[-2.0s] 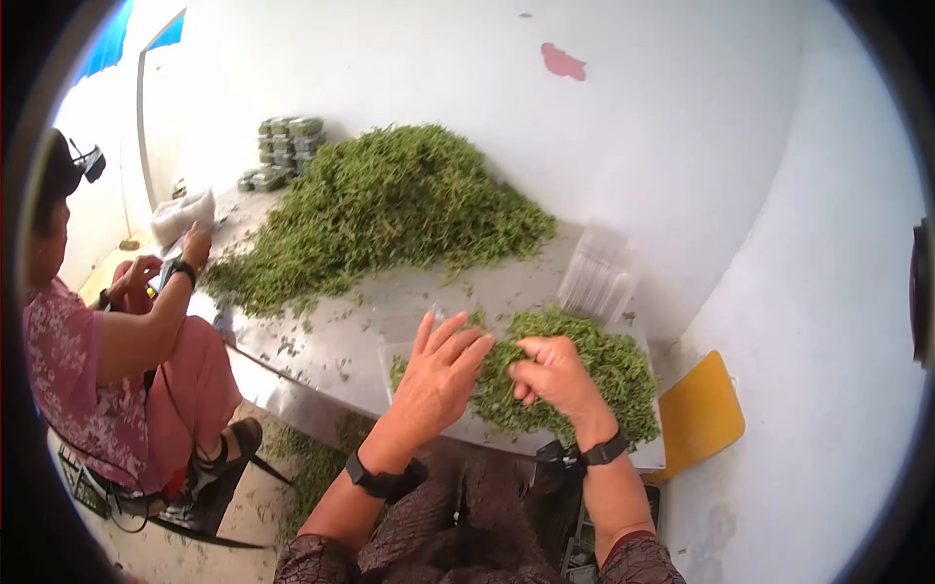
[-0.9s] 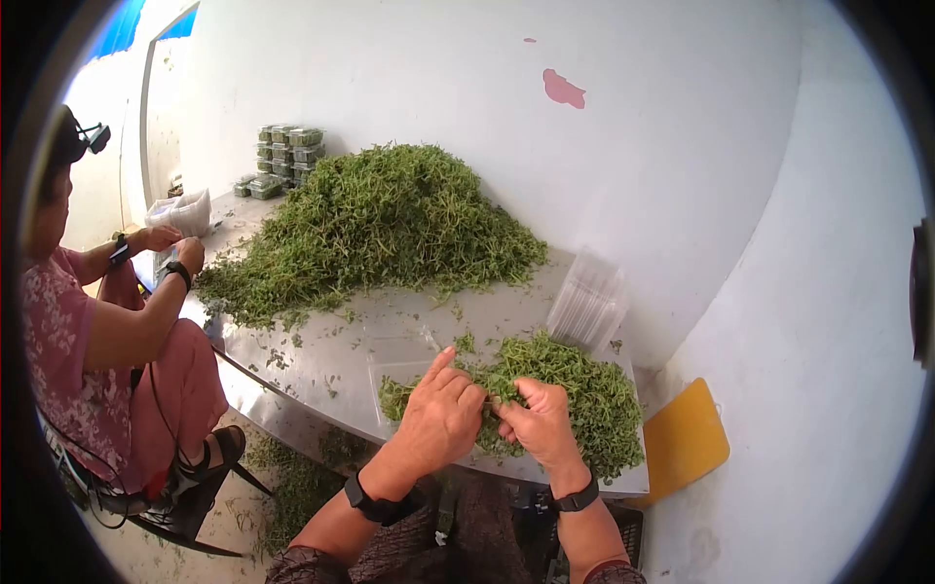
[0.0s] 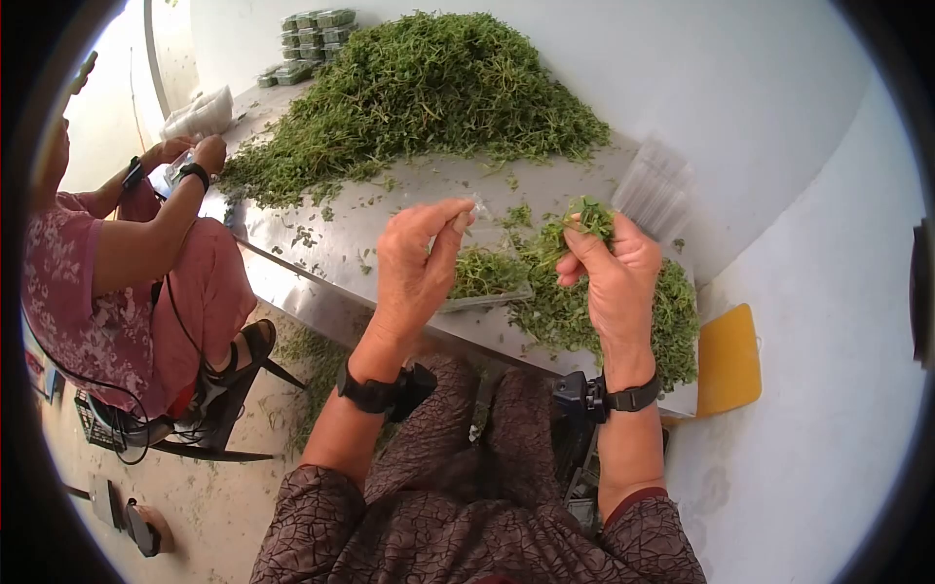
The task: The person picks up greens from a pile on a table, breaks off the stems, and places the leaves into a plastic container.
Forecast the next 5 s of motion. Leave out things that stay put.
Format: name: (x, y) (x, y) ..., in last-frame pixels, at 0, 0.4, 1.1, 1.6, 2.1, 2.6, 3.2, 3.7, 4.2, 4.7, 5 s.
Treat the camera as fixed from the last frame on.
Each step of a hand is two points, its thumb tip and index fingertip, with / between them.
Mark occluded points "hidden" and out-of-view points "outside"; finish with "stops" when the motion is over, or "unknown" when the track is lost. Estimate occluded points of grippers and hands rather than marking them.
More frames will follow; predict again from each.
handful of leafy greens: (583, 223) (558, 227) hidden hidden hidden hidden hidden hidden hidden hidden hidden
thin green stem: hidden hidden hidden hidden hidden (505, 244) (543, 376) hidden hidden hidden hidden
left hand: (458, 217)/(464, 201) (471, 238)/(480, 208) (419, 252)/(421, 231) (481, 300)/(475, 281) (477, 311)/(462, 299) (478, 309)/(465, 297) (503, 302)/(493, 265) (500, 305)/(508, 262) (487, 306)/(493, 275) (423, 319)/(434, 290) (413, 309)/(429, 288)
right hand: (574, 223)/(567, 230) (548, 228)/(543, 233) (531, 263)/(521, 231) (516, 285)/(509, 265) (536, 250)/(529, 219) (524, 242)/(520, 237) (582, 326)/(577, 315) (576, 362)/(574, 354) (627, 331)/(630, 312) (634, 303)/(634, 301) (642, 282)/(640, 275)

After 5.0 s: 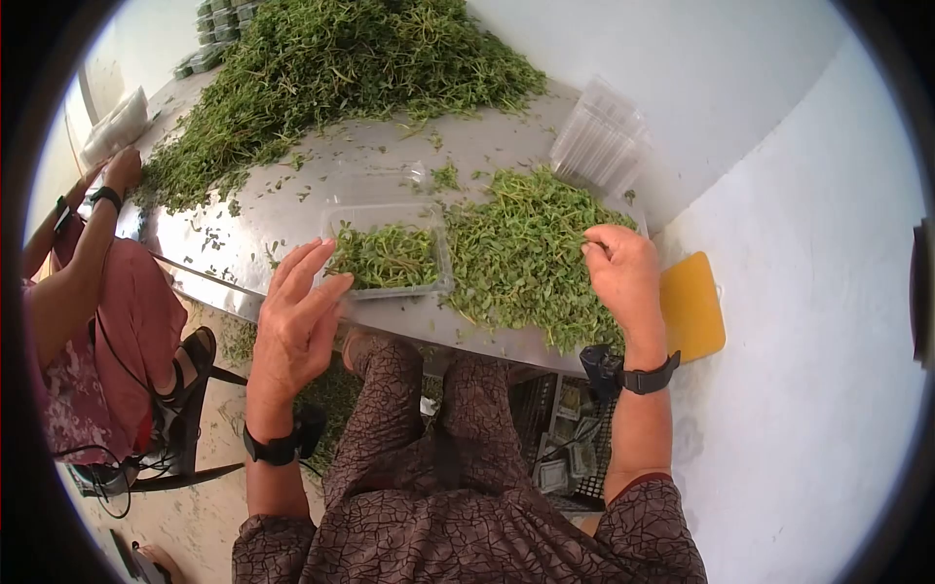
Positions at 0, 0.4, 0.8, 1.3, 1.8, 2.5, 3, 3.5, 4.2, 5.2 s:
leafy green sprig: (580, 239) (645, 200) (637, 241) (533, 356) (488, 401) (343, 366) (357, 356) (428, 381) (413, 380) hidden
left hand: (329, 308)/(341, 281) (318, 306)/(333, 272) (388, 342)/(405, 297) (465, 390)/(483, 346) (446, 424)/(449, 410) (310, 343)/(331, 345) (331, 356)/(336, 320) (406, 402)/(410, 365) (374, 367)/(408, 371) (363, 260)/(355, 219)
right hand: (591, 246)/(588, 237) (650, 204)/(645, 195) (630, 246)/(621, 235) (535, 359)/(526, 349) (504, 404)/(500, 390) (486, 383)/(488, 366) (431, 300)/(431, 256) (440, 385)/(440, 381) (429, 389)/(431, 384) (543, 310)/(544, 292)

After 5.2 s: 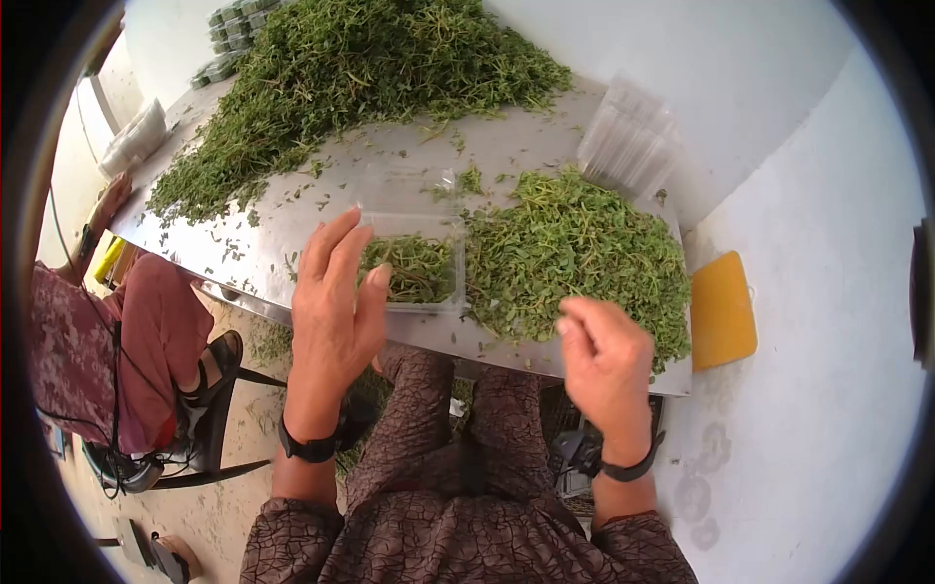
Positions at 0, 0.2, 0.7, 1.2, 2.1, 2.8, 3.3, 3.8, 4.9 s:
long-stemmed green sprig: hidden hidden hidden hidden hidden hidden hidden (543, 234) (440, 344)
left hand: (376, 273)/(366, 232) (355, 294)/(346, 260) (346, 316)/(346, 285) (347, 324)/(350, 299) (352, 317)/(361, 298) (367, 318)/(375, 297) (362, 327)/(372, 298) (394, 348)/(400, 318) (413, 334)/(452, 334)
right hand: (565, 324)/(566, 306) (573, 273)/(573, 237) (570, 242)/(564, 237) (580, 248)/(580, 224) (498, 269)/(499, 259) (548, 261)/(558, 227) (516, 271)/(510, 255) (547, 233)/(543, 236) (466, 379)/(470, 347)

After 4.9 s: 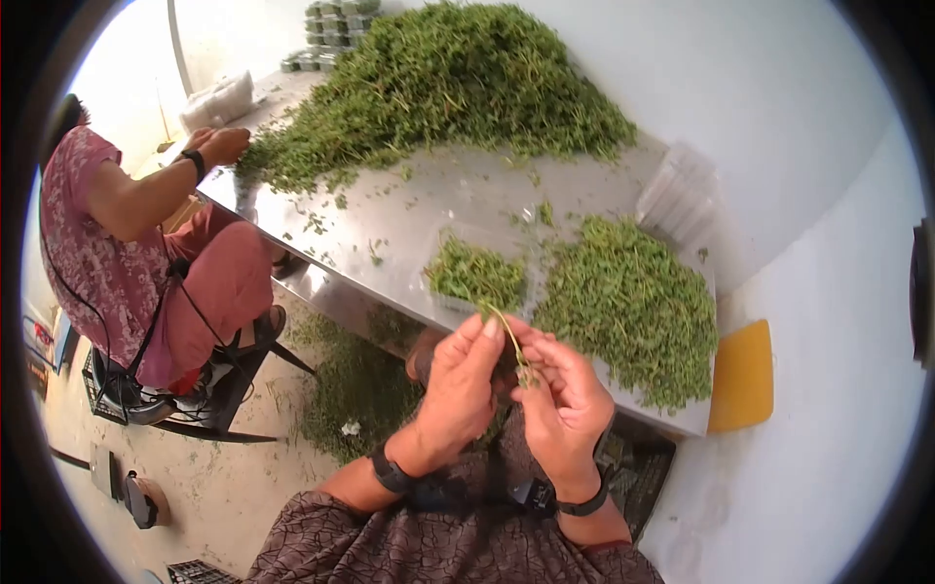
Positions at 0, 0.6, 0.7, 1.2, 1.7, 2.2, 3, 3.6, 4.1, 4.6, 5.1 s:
long-stemmed green sprig: (511, 336) (559, 384) (578, 395) (557, 391) (555, 395) (532, 375) hidden hidden hidden hidden hidden
left hand: (491, 322)/(523, 329) (544, 393)/(550, 413) (551, 412)/(552, 432) (532, 375)/(548, 402) (543, 402)/(556, 401) (524, 392)/(529, 392) (494, 270)/(516, 243) (474, 297)/(482, 276) (471, 314)/(466, 285) (471, 317)/(471, 288) (466, 317)/(460, 293)
right hand: (526, 371)/(536, 343) (561, 386)/(573, 369) (585, 380)/(591, 372) (558, 399)/(567, 405) (533, 411)/(548, 420) (516, 425)/(528, 423) (551, 417)/(558, 414) (547, 408)/(553, 404) (560, 365)/(564, 333) (478, 303)/(493, 267) (512, 289)/(523, 260)

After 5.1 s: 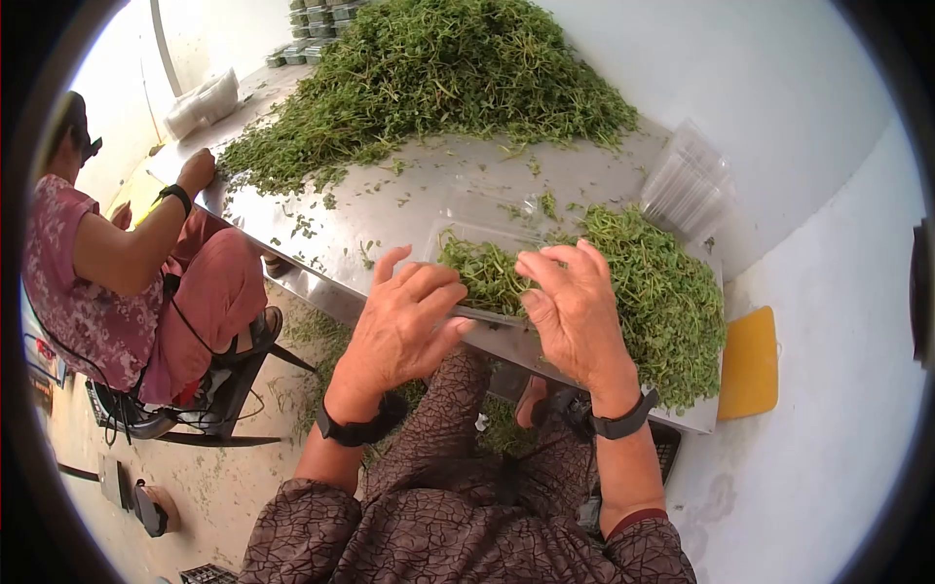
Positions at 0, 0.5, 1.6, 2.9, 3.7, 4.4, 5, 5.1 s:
small clump of greens: hidden hidden hidden hidden hidden (661, 296) (525, 248) hidden
left hand: (467, 326)/(459, 300) (476, 324)/(463, 297) (450, 309)/(448, 277) (488, 409)/(474, 407) (484, 398)/(464, 397) (500, 401)/(483, 406) (487, 408)/(477, 405) (487, 409)/(474, 407)
right hand: (514, 296)/(526, 264) (504, 298)/(519, 264) (545, 316)/(562, 273) (649, 280)/(659, 271) (637, 295)/(650, 277) (657, 294)/(651, 286) (529, 259)/(535, 229) (536, 253)/(546, 225)

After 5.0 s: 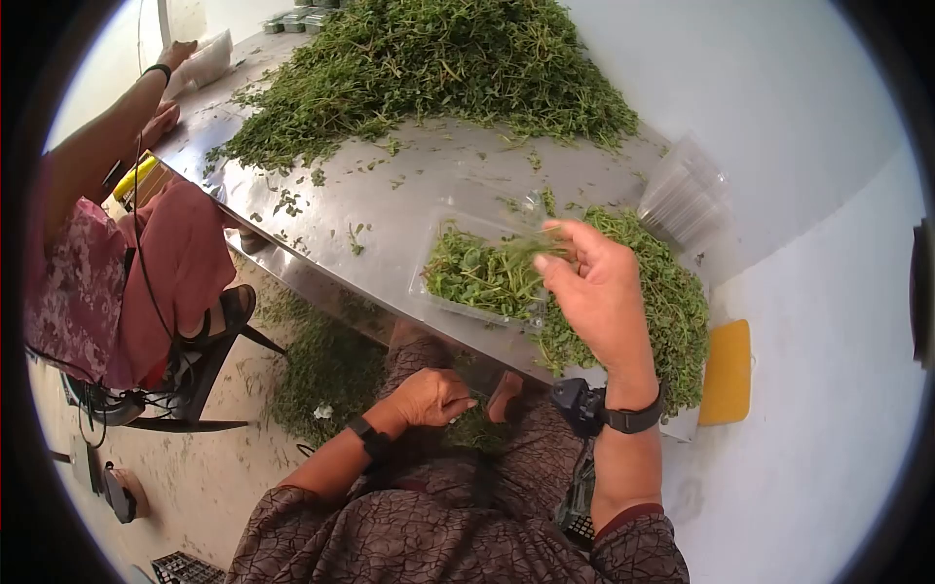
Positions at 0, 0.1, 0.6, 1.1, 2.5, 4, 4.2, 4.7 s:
small bunch of green sprigs: hidden hidden hidden (638, 290) (672, 241) (578, 353) (565, 374) (542, 395)
left hand: (468, 406)/(457, 402) (469, 407)/(455, 404) (470, 407)/(463, 403) (469, 404)/(456, 403) (470, 406)/(457, 404) (585, 377)/(600, 351) (561, 392)/(572, 391) (534, 406)/(556, 411)
right hand: (537, 259)/(543, 228) (544, 254)/(555, 224) (635, 291)/(643, 272) (650, 295)/(647, 297) (689, 243)/(685, 250) (590, 352)/(588, 337) (576, 377)/(577, 362) (572, 413)/(565, 372)

